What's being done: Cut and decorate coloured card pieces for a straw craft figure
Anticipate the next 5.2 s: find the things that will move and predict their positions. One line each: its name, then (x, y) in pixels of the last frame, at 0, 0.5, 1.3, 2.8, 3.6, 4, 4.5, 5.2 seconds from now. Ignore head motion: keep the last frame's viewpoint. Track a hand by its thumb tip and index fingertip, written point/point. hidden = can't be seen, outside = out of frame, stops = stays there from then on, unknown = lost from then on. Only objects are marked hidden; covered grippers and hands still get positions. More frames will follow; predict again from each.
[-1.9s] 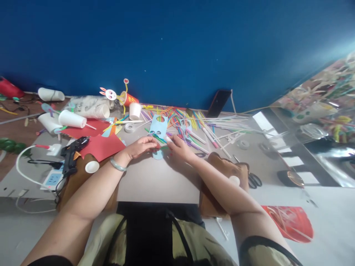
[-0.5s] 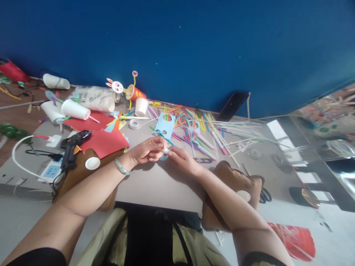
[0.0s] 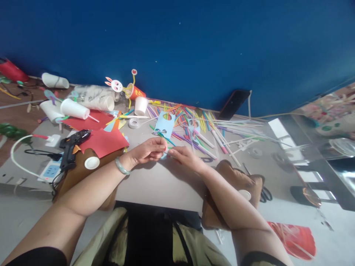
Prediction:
white glue pen: (167, 151) (182, 139) (178, 143) (179, 145) (168, 147) stops
small red card dot: hidden (167, 165) hidden hidden (165, 140) hidden hidden hidden
left hand: (166, 146)/(163, 149) (168, 162)/(166, 162) (166, 168)/(163, 168) (169, 150)/(167, 151) (166, 140)/(165, 144) (167, 142)/(168, 144) (170, 147)/(168, 151) (171, 149)/(168, 152)
right hand: (169, 149)/(172, 158) (178, 140)/(182, 140) (174, 145)/(176, 145) (169, 147)/(172, 152) (168, 156)/(166, 141) (171, 153)/(167, 142) (172, 156)/(168, 149) (173, 157)/(168, 153)

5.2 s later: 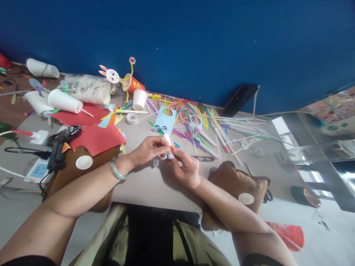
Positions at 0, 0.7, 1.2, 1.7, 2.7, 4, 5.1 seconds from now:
white glue pen: (168, 145) (168, 140) (175, 139) (180, 140) (181, 149) (182, 145) (178, 152)
left hand: (172, 149)/(168, 151) (171, 147)/(169, 149) (168, 152)/(169, 152) (164, 138)/(164, 139) (168, 144)/(168, 145) (168, 143)/(172, 142) (170, 145)/(171, 148)
right hand: (173, 156)/(169, 152) (169, 153)/(170, 142) (175, 145)/(176, 138) (180, 143)/(180, 138) (178, 151)/(179, 147) (182, 145)/(182, 143) (175, 152)/(176, 149)

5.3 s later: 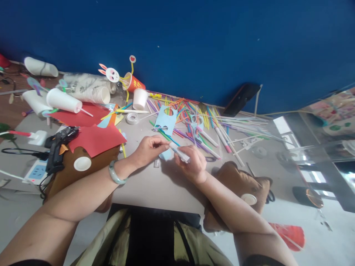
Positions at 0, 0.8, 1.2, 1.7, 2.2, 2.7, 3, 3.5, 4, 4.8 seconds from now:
white glue pen: (180, 153) (179, 153) (179, 153) (179, 155) (179, 154) (189, 164) (169, 178) hidden hidden hidden
left hand: (171, 146)/(172, 148) (170, 145)/(170, 147) (168, 145)/(168, 146) (169, 145)/(169, 146) (167, 146)/(168, 147) (164, 141)/(167, 144) (166, 147)/(166, 149) (164, 150)/(167, 149) (167, 153)/(170, 150) (168, 153)/(171, 152)
right hand: (176, 152)/(177, 149) (175, 153)/(176, 150) (176, 152)/(176, 148) (174, 155)/(175, 151) (176, 152)/(175, 148) (179, 162)/(182, 160) (166, 176)/(170, 175) (170, 168)/(170, 169) (171, 171)/(171, 174) (169, 172)/(171, 174)

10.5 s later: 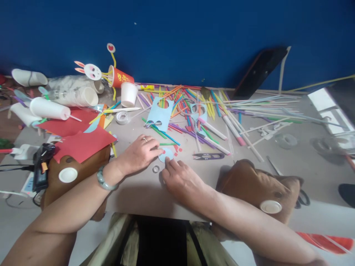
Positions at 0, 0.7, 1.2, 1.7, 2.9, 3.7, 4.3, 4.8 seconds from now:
left hand: (158, 152)/(161, 152) (159, 154)/(162, 154) (157, 154)/(160, 156) (161, 154)/(163, 153) (155, 145)/(159, 145) (151, 146)/(151, 147) (153, 147)/(153, 147) (155, 147)/(155, 147)
right hand: (170, 176)/(169, 178) (170, 175)/(169, 177) (192, 154)/(189, 156) (187, 148)/(185, 151) (177, 160)/(178, 163) (177, 159)/(176, 161) (189, 148)/(188, 152) (185, 148)/(184, 152)

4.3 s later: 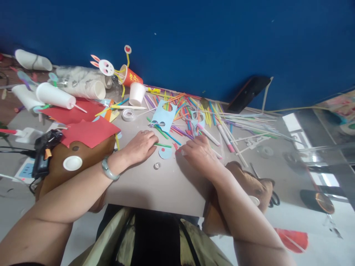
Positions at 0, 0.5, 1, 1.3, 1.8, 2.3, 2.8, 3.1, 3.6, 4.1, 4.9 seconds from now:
white tape roll: (129, 115) (129, 115) (129, 115) (129, 115) (129, 115) (127, 118) (143, 126) (147, 131) (155, 141) (164, 154) (164, 152)
left hand: (156, 146)/(156, 145) (158, 146)/(157, 146) (161, 147)/(162, 146) (160, 146)/(163, 146) (157, 141)/(159, 141) (137, 127)/(141, 125) (142, 132)/(143, 129) (152, 149)/(155, 147) (155, 150)/(157, 147) (170, 156)/(173, 153) (170, 156)/(171, 156)
right hand: (188, 149)/(186, 153) (184, 149)/(183, 153) (183, 149)/(181, 152) (176, 152)/(176, 157) (173, 157)/(173, 162) (172, 157)/(174, 163) (172, 157)/(174, 163) (172, 157)/(174, 164) (173, 157)/(174, 163) (179, 158)/(172, 159) (175, 157)/(171, 157)

